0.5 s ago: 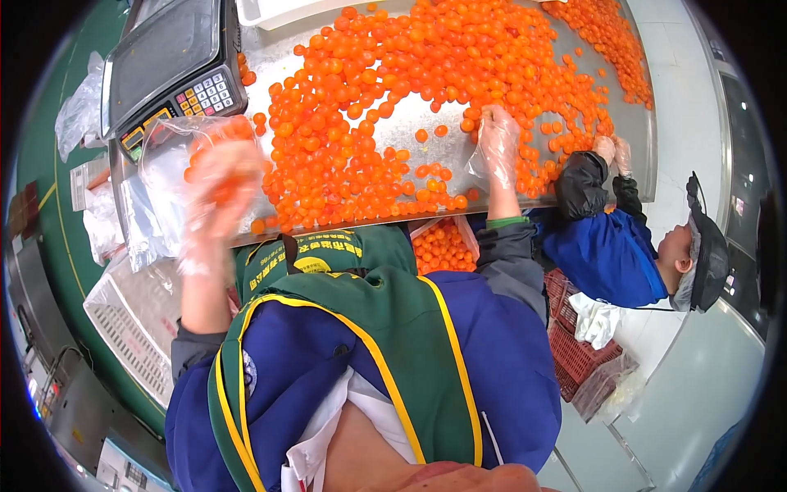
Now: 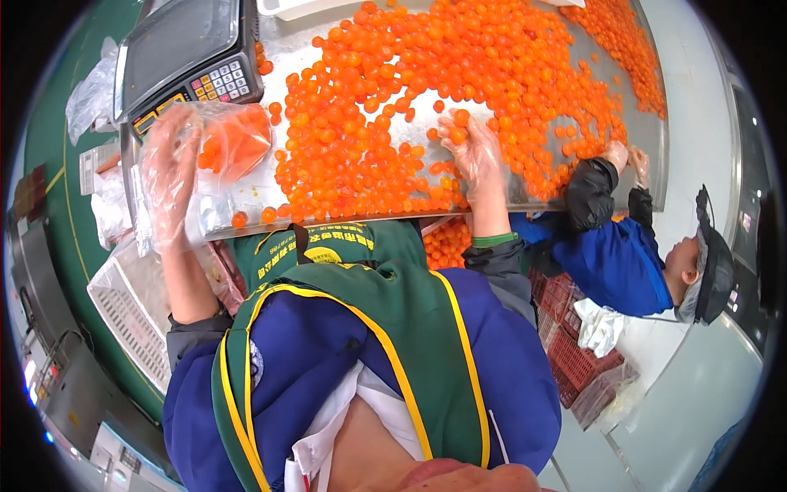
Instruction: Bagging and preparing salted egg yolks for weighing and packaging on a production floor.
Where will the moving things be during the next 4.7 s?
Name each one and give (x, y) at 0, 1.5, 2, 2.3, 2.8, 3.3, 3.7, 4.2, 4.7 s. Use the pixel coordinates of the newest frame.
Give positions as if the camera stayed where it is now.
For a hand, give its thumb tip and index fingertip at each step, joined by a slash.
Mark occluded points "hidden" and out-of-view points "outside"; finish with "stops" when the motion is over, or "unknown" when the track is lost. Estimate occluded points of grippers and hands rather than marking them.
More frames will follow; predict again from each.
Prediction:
handful of orange egg yolks: (457, 127) (502, 132) (470, 137) (473, 144) (513, 126) hidden hidden hidden hidden
left hand: (197, 131)/(190, 112) (194, 129)/(203, 119) (189, 137)/(187, 127) (251, 131)/(254, 114) (198, 127)/(207, 124) (185, 140)/(182, 129) (254, 129)/(253, 105) (381, 62)/(369, 36) (386, 108)/(394, 73)
right hand: (471, 117)/(454, 112) (497, 125)/(500, 126) (477, 131)/(464, 126) (492, 138)/(468, 128) (504, 122)/(505, 116) (466, 79)/(461, 70) (454, 79)/(437, 56) (493, 113)/(480, 94) (476, 43)/(474, 36)

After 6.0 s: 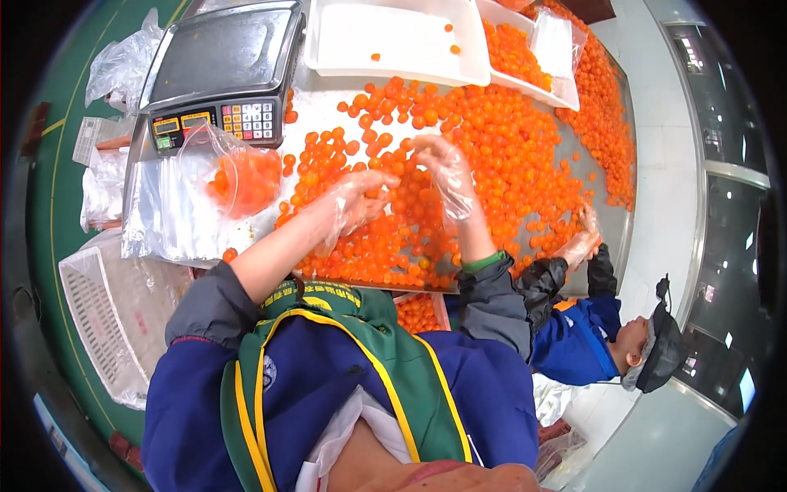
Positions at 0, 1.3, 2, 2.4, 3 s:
yellow-orange egg yolk: (373, 192) hidden (366, 189) (345, 202) hidden
left hand: (384, 174)/(391, 185) (345, 174)/(353, 178) (353, 158)/(380, 176) (344, 175)/(365, 189) (387, 192)/(388, 195)
right hand: (424, 155)/(420, 139) outside (473, 228)/(468, 224) (438, 200)/(440, 195) (432, 218)/(432, 221)

